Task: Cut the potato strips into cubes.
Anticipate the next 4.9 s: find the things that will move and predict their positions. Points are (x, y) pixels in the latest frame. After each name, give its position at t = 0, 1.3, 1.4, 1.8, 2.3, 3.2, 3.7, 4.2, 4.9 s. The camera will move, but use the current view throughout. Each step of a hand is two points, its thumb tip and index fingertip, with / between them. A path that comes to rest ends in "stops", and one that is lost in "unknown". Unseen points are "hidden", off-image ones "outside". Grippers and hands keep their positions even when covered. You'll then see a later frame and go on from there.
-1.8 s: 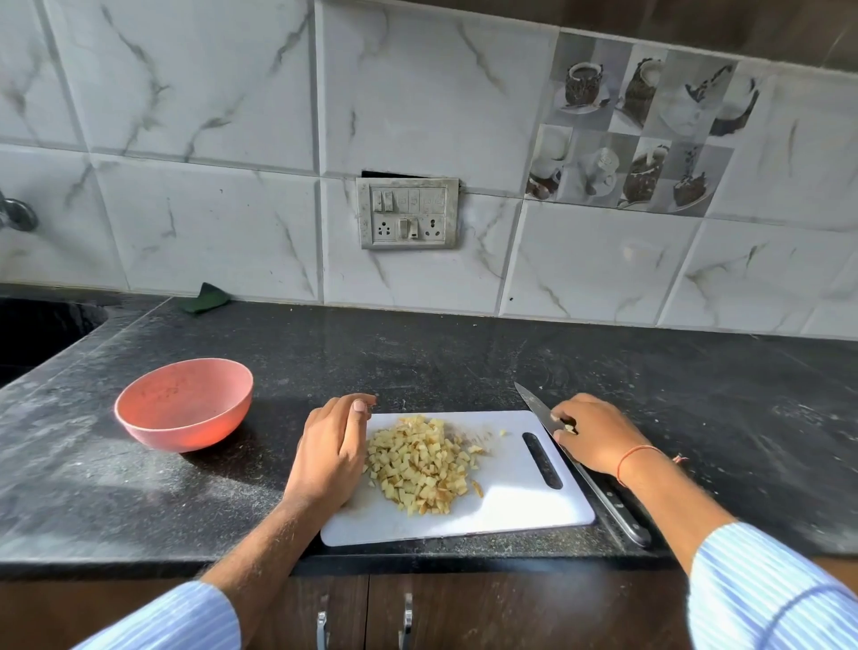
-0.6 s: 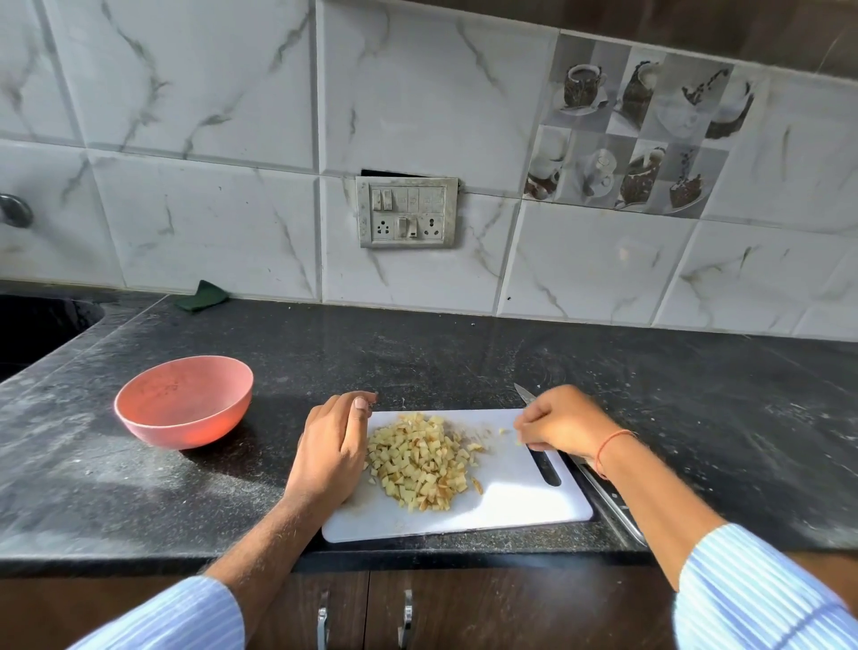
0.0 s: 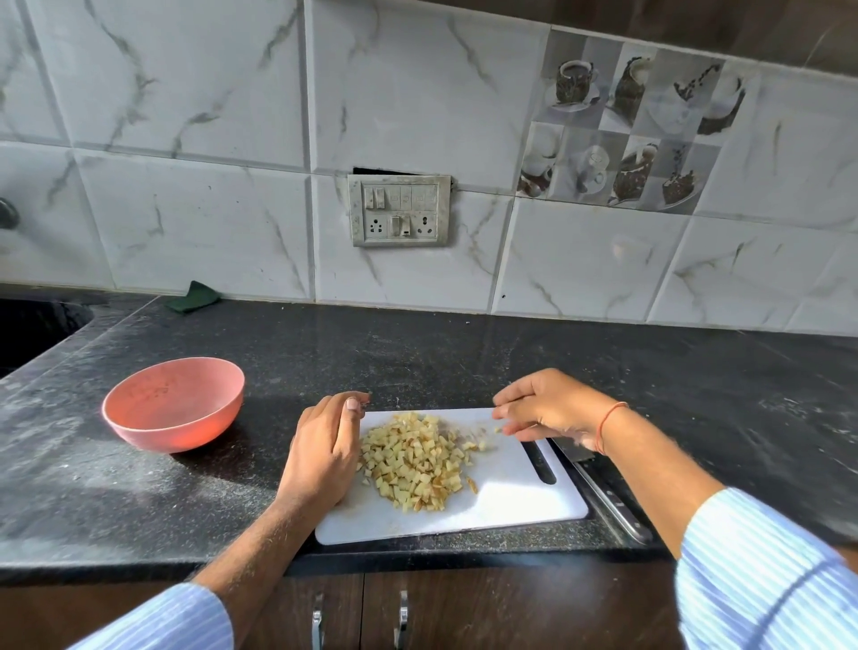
right hand: (501, 416)/(500, 406) (507, 395)/(505, 392) (545, 390)/(538, 393) (539, 438)/(534, 428) (529, 430)/(533, 445) (548, 409)/(545, 411) (572, 449)/(589, 457) (583, 440)/(575, 445) (492, 437)/(483, 432)

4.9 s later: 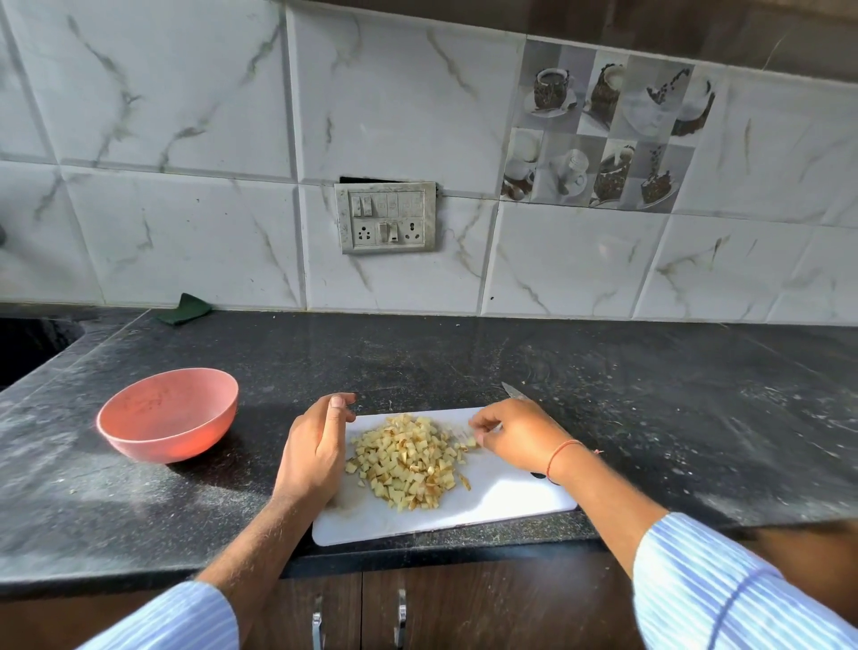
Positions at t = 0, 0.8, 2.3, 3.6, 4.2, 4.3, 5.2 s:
black-handled kitchen knife: (568, 454) (576, 456) (563, 497) (561, 451) (571, 423) (569, 426) (561, 424)
left hand: (332, 396)/(353, 397) (334, 397)/(355, 402) (465, 455)/(472, 468) (476, 418)/(482, 428) (389, 334)/(411, 362) (390, 314)/(406, 343) (329, 390)/(338, 384)
right hand: (483, 434)/(474, 430) (578, 469)/(606, 466) (577, 509)/(582, 457) (581, 462)/(567, 451) (582, 456)/(575, 424) (577, 463)/(576, 427) (493, 447)/(484, 445)

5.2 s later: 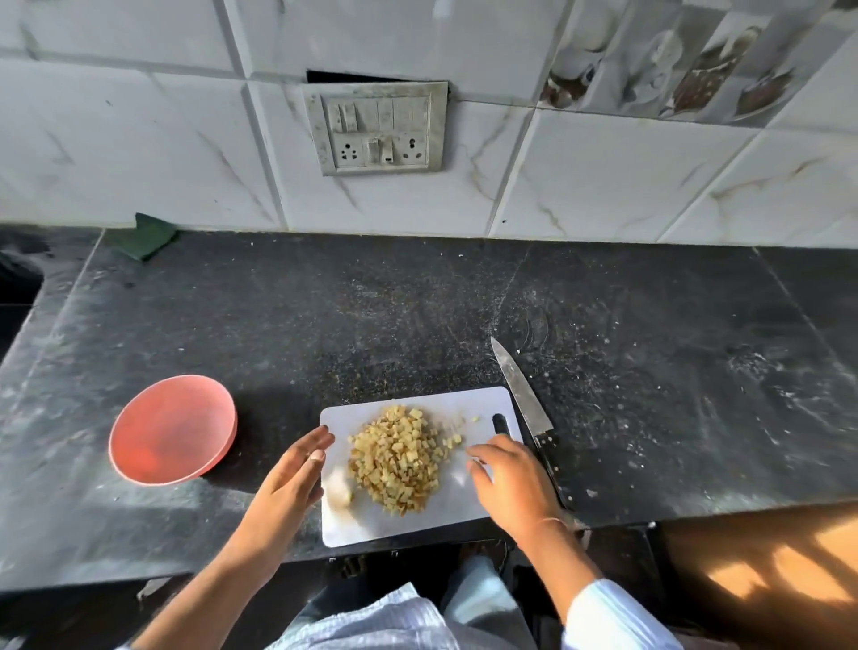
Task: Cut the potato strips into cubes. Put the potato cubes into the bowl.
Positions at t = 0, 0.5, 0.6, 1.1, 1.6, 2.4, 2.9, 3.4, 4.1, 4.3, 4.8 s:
left hand: (324, 451)/(332, 426) (289, 462)/(299, 431) (282, 462)/(293, 431) (312, 449)/(315, 425) (359, 459)/(359, 435) (356, 454)/(363, 451) (322, 439)/(334, 450) (215, 424)/(257, 443) (276, 494)/(271, 477) (272, 492)/(272, 487) (344, 466)/(362, 467)
right hand: (475, 466)/(469, 457) (445, 450)/(459, 457) (448, 453)/(460, 469) (441, 451)/(458, 468) (429, 465)/(426, 462) (468, 465)/(459, 457) (515, 468)/(524, 458) stops

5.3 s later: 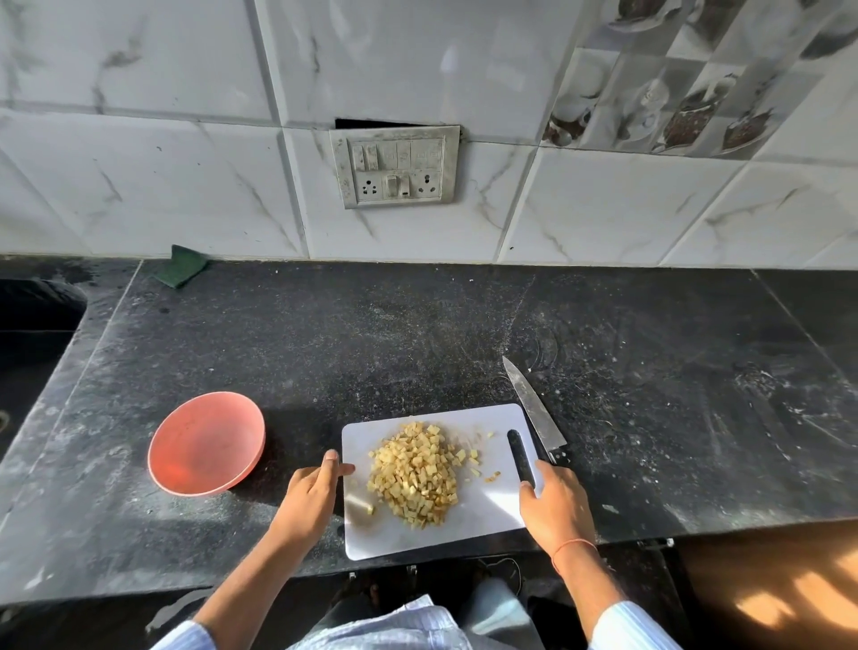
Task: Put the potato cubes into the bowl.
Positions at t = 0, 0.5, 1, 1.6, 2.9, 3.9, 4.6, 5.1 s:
pink plastic bowl: (206, 442) (206, 442) (206, 442) (206, 442) (206, 442) (200, 452) (331, 456) (418, 459)
white cutting board: (444, 478) (441, 480) (440, 480) (432, 478) (444, 439) (423, 424) (407, 427) (421, 390)
pile of potato cubes: (416, 473) (415, 473) (415, 472) (409, 464) (418, 424) (390, 411) (376, 420) (391, 380)
left hand: (330, 446)/(360, 472) (328, 454)/(355, 469) (332, 462)/(353, 491) (333, 447)/(359, 473) (333, 409)/(366, 418) (253, 392)/(246, 367) (279, 411)/(316, 422) (309, 346)/(351, 373)
right hand: (529, 483)/(535, 467) (528, 480)/(534, 464) (529, 480)/(531, 478) (528, 476)/(534, 484) (549, 418)/(528, 444) (521, 409)/(507, 422) (514, 407)/(493, 431) (536, 369)/(511, 383)

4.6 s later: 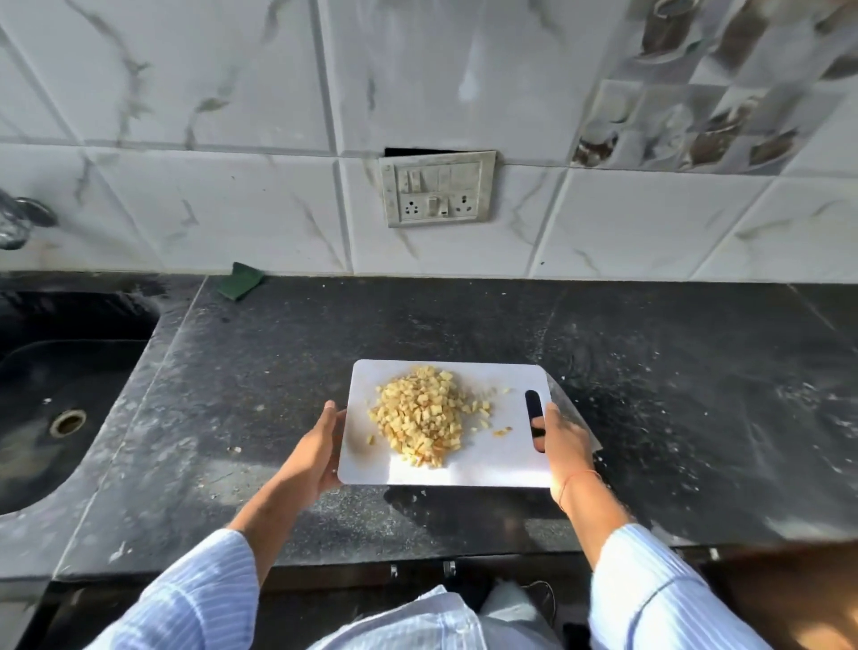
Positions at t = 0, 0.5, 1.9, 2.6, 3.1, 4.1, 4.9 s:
pink plastic bowl: (381, 447) (459, 453) stops
white cutting board: (449, 423) (462, 388) (439, 375) (455, 384) (452, 389) (446, 385) (427, 374)
pile of potato cubes: (421, 415) (434, 379) (425, 358) (432, 364) (426, 373) (453, 459) (453, 459)
left hand: (332, 406)/(363, 420) (361, 346)/(396, 374) (341, 351)/(374, 372) (353, 357)/(388, 374) (344, 368)/(379, 384) (349, 348)/(376, 368) (332, 348)/(360, 364)
right hand: (551, 407)/(530, 430) (571, 370)/(548, 384) (432, 437)/(427, 432) (429, 386)/(432, 363) (402, 375)/(408, 362) (486, 368)/(466, 340) (489, 381)/(473, 356)

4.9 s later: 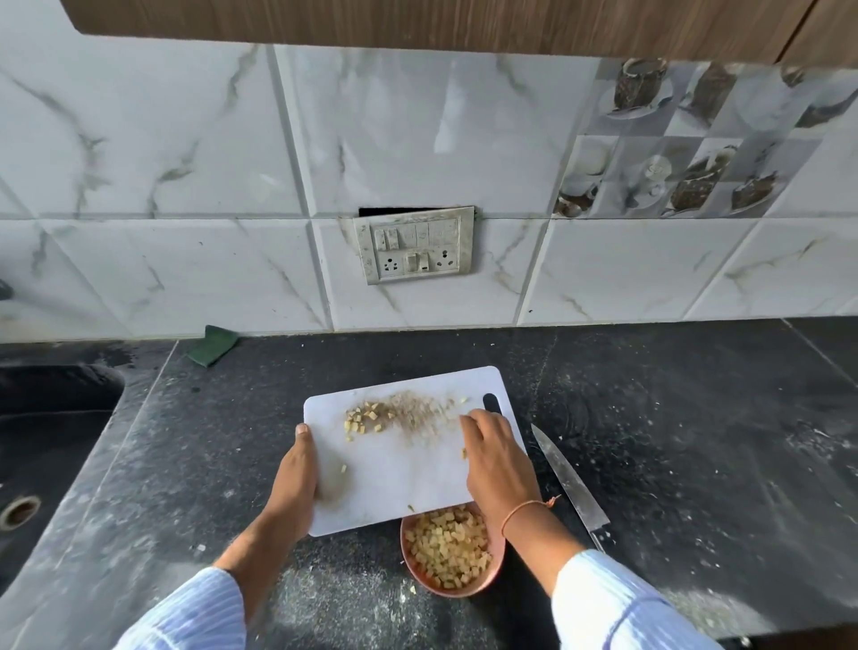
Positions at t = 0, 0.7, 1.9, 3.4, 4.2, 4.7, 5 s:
pink plastic bowl: (452, 547) (452, 547) (452, 547) (452, 547) (452, 537) (494, 519) (491, 531)
white cutting board: (412, 449) (427, 446) (440, 453) (410, 446) (353, 438) (363, 492) (438, 532)
pile of potato cubes: (449, 547) (449, 547) (449, 547) (449, 547) (448, 546) (491, 523) (487, 536)
left hand: (306, 428)/(338, 442) (316, 424)/(350, 440) (322, 430)/(364, 441) (293, 425)/(330, 438) (236, 438)/(268, 444) (248, 475)/(277, 482) (336, 489)/(361, 505)
right hand: (480, 456)/(462, 428) (432, 556)/(427, 520) (372, 470)/(370, 434) (445, 507)/(436, 477) (486, 529)/(498, 511) (536, 513)/(525, 496) (537, 524)/(525, 503)

